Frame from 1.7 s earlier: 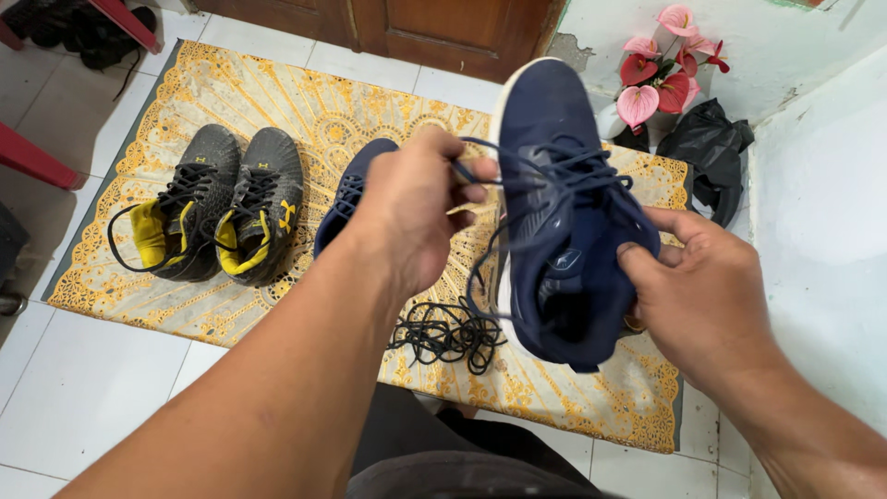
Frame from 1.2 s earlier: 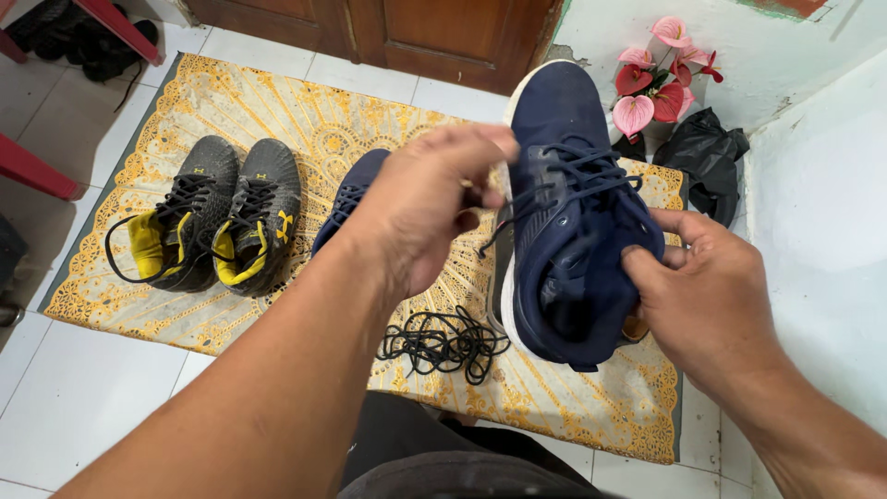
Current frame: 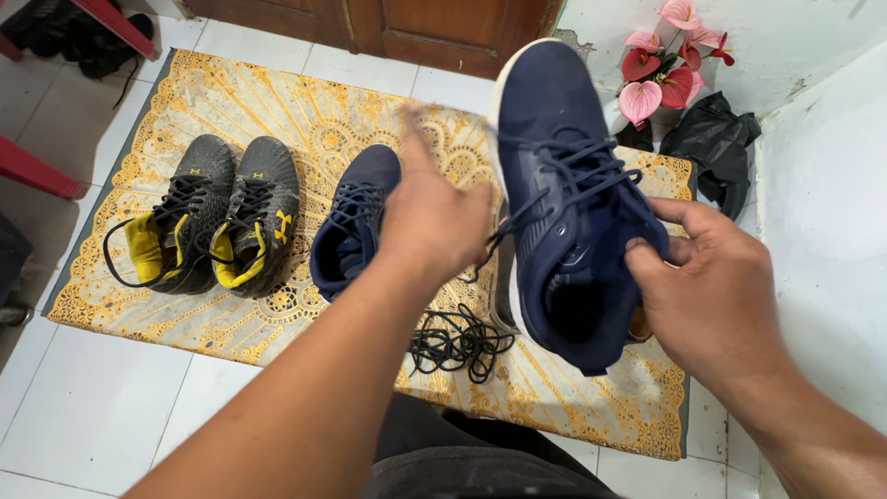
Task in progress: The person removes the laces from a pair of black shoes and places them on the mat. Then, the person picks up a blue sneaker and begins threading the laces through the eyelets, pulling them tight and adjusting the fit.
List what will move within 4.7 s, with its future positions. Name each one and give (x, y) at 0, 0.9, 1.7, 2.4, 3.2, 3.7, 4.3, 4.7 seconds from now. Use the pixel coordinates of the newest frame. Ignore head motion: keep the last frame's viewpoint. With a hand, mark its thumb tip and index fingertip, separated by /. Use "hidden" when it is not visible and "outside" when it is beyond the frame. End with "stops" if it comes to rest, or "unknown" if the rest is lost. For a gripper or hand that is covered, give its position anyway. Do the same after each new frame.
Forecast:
navy blue sneaker: (571, 205) (589, 195) (556, 212) (518, 211) (476, 190) (469, 196) (450, 212) (418, 208)
navy blue shoelace: (561, 173) (581, 161) (554, 176) (514, 180) (460, 158) (477, 169) (462, 195) (413, 178)
left hand: (482, 193)/(396, 115) (506, 200)/(490, 195) (515, 250)/(486, 262) (460, 249)/(444, 248) (402, 224)/(410, 226) (391, 223)/(401, 225) (373, 231)/(380, 222) (345, 233)/(354, 224)
right hand: (630, 245)/(635, 210) (635, 237)/(648, 207) (595, 263)/(622, 224) (524, 246)/(534, 240) (482, 208)/(476, 198) (489, 191)/(496, 189) (457, 238)/(470, 242) (426, 209)/(435, 200)

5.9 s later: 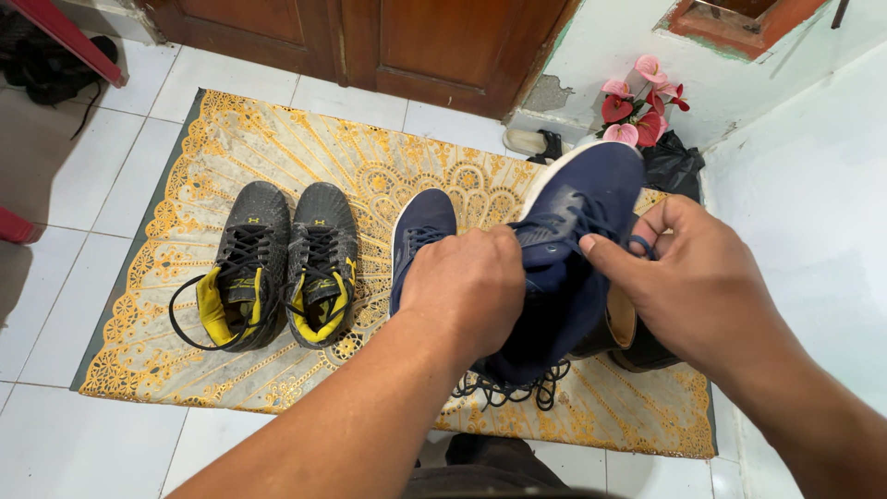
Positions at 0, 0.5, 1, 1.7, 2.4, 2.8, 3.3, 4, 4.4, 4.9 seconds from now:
navy blue sneaker: (565, 256) (567, 250) (569, 240) (563, 249) (571, 240) (582, 254) (611, 255) (674, 244) (667, 242) (677, 250)
navy blue shoelace: (593, 226) (590, 217) (597, 228) (583, 227) (622, 236) (615, 215) (634, 237) (689, 229) (683, 227) (677, 234)
left hand: (494, 275)/(496, 260) (498, 268)/(498, 257) (497, 262)/(494, 254) (496, 270)/(493, 259) (496, 257)/(490, 254) (516, 267)/(514, 259) (540, 269)/(533, 266) (596, 274)/(584, 265) (593, 274)/(580, 267) (613, 287)/(601, 283)
right hand: (589, 241)/(632, 249) (584, 255)/(584, 270) (669, 183)/(660, 225) (571, 269)/(587, 286) (678, 187)/(657, 229) (612, 224)/(600, 223) (620, 264)/(624, 288) (663, 258)/(652, 264) (657, 249)/(661, 274) (663, 258)/(670, 276)

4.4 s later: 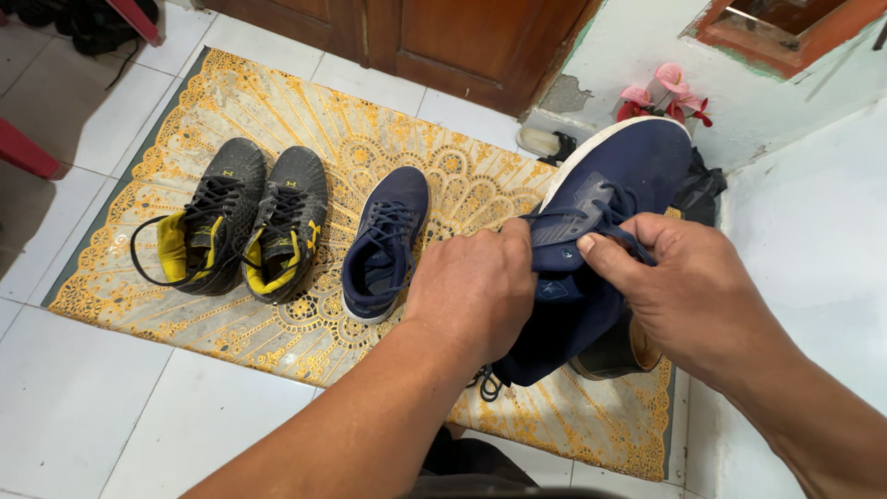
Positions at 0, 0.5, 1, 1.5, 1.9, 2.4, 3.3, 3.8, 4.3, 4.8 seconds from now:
navy blue sneaker: (596, 238) (606, 248) (595, 240) (609, 228) (612, 222) (590, 225) (568, 233) (589, 237) (588, 237) (586, 254)
navy blue shoelace: (615, 225) (614, 233) (610, 224) (625, 211) (636, 202) (608, 199) (582, 209) (588, 204) (618, 222) (607, 227)
left hand: (514, 262)/(507, 254) (533, 278)/(527, 274) (528, 276)/(517, 272) (551, 263)/(536, 264) (555, 265)/(534, 262) (542, 265)/(516, 266) (521, 276)/(498, 282) (543, 284)/(519, 283) (609, 271)/(600, 231) (607, 265)/(623, 238)
right hand: (584, 244)/(590, 273) (596, 257)/(603, 277) (596, 252)/(603, 251) (610, 236)/(610, 232) (630, 227)/(637, 232) (695, 225)/(680, 226) (661, 280)/(652, 276) (587, 283)/(599, 325) (623, 286)/(626, 288) (623, 303)/(627, 264)

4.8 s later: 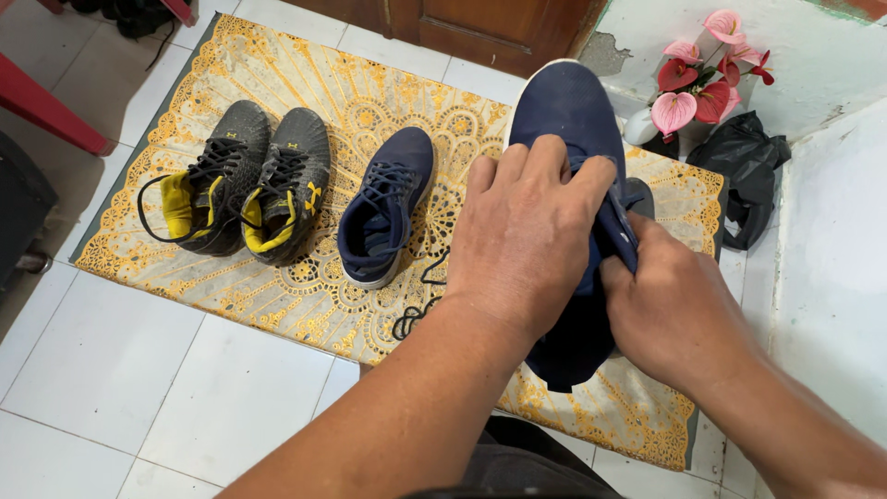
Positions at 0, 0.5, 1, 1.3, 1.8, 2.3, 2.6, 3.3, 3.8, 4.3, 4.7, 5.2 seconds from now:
navy blue sneaker: (579, 215) (573, 242) (569, 237) (568, 238) (573, 236) (569, 236) (569, 244) (567, 255) stops
navy blue shoelace: (582, 173) (593, 192) (586, 183) (592, 184) (601, 186) (593, 182) (608, 202) (601, 203) (607, 208) (604, 208) (602, 202) (592, 204)
left hand: (582, 217)/(601, 186) (580, 205)/(566, 204) (583, 238)/(582, 212) (584, 187)/(580, 189) (609, 218)/(582, 209) (576, 177)/(562, 173) (599, 206)/(585, 210) (597, 195)/(576, 214) (612, 221)/(586, 229) (600, 225)/(572, 229) (590, 195)/(563, 207) (583, 203)/(559, 222)
right hand: (616, 268)/(628, 227) (618, 268)/(615, 230) (610, 267)/(632, 219) (612, 263)/(614, 226) (612, 266)/(636, 219) (613, 261)/(629, 198) (613, 277)/(624, 197) (608, 282)/(622, 215) (609, 285)/(623, 212) (603, 287)/(616, 213) (606, 274)/(622, 210) (602, 277)/(618, 219)

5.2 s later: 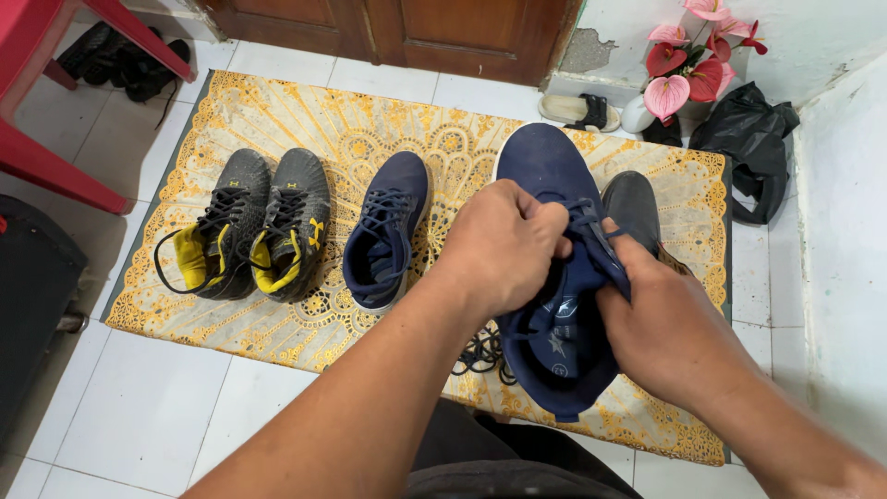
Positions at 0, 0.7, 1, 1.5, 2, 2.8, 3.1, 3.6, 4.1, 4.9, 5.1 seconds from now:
navy blue sneaker: (560, 268) (558, 267) (558, 266) (552, 273) (547, 279) (548, 283) (548, 287) (558, 286) (557, 292) (586, 223) (583, 218)
navy blue shoelace: (572, 216) (587, 223) (576, 215) (576, 221) (569, 220) (582, 243) (583, 244) (589, 240) (588, 245) (586, 183) (587, 178)
left hand: (562, 217)/(544, 236) (586, 214)/(551, 230) (573, 205)/(556, 232) (577, 238)/(537, 253) (588, 239)/(550, 230) (573, 256)/(558, 251) (592, 271)/(556, 265) (592, 257)/(580, 250) (591, 271)/(561, 265) (539, 207)/(516, 216) (544, 201)/(514, 215)
right hand: (597, 285)/(607, 224) (597, 286)/(607, 221) (596, 279)/(607, 217) (592, 289)/(599, 223) (592, 304)/(592, 247) (591, 302)/(597, 249) (594, 311)/(603, 255) (600, 308)/(597, 242) (597, 304)/(613, 239) (632, 271)/(658, 207) (626, 272)/(625, 211)

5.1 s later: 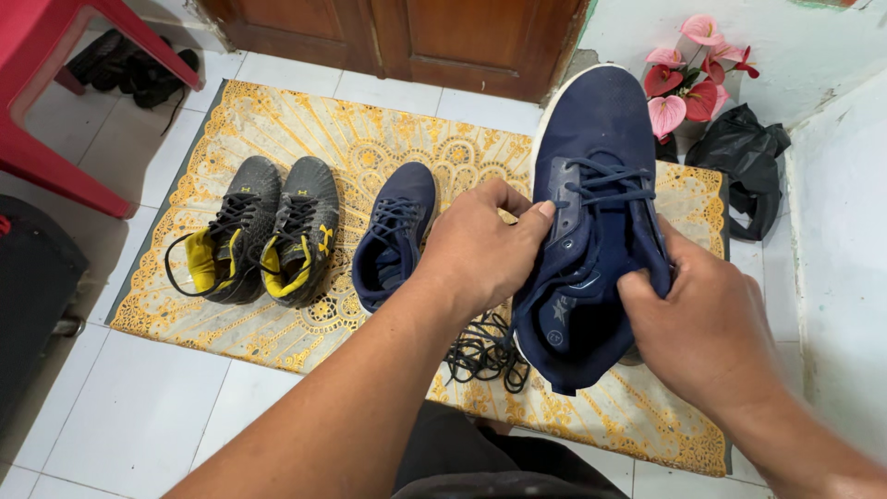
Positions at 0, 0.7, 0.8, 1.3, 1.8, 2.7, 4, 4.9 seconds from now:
navy blue sneaker: (590, 226) (557, 217) (550, 215) (523, 219) (501, 219) (496, 218) (490, 213) (461, 211)
navy blue shoelace: (596, 187) (539, 178) (528, 176) (504, 173) (472, 155) (414, 155) (455, 175) (463, 162)
left hand: (554, 209)/(524, 222) (493, 205)/(485, 221) (480, 191)/(478, 201) (463, 194)/(486, 176) (441, 139)/(443, 130) (369, 122)/(378, 121) (322, 162)/(316, 214) (426, 258)/(386, 248)
right hand: (633, 279)/(632, 220) (603, 271)/(605, 203) (595, 269)/(613, 212) (560, 260)/(587, 205) (540, 256)/(541, 223) (523, 252)/(551, 204) (520, 270)/(562, 213) (506, 263)/(523, 211)

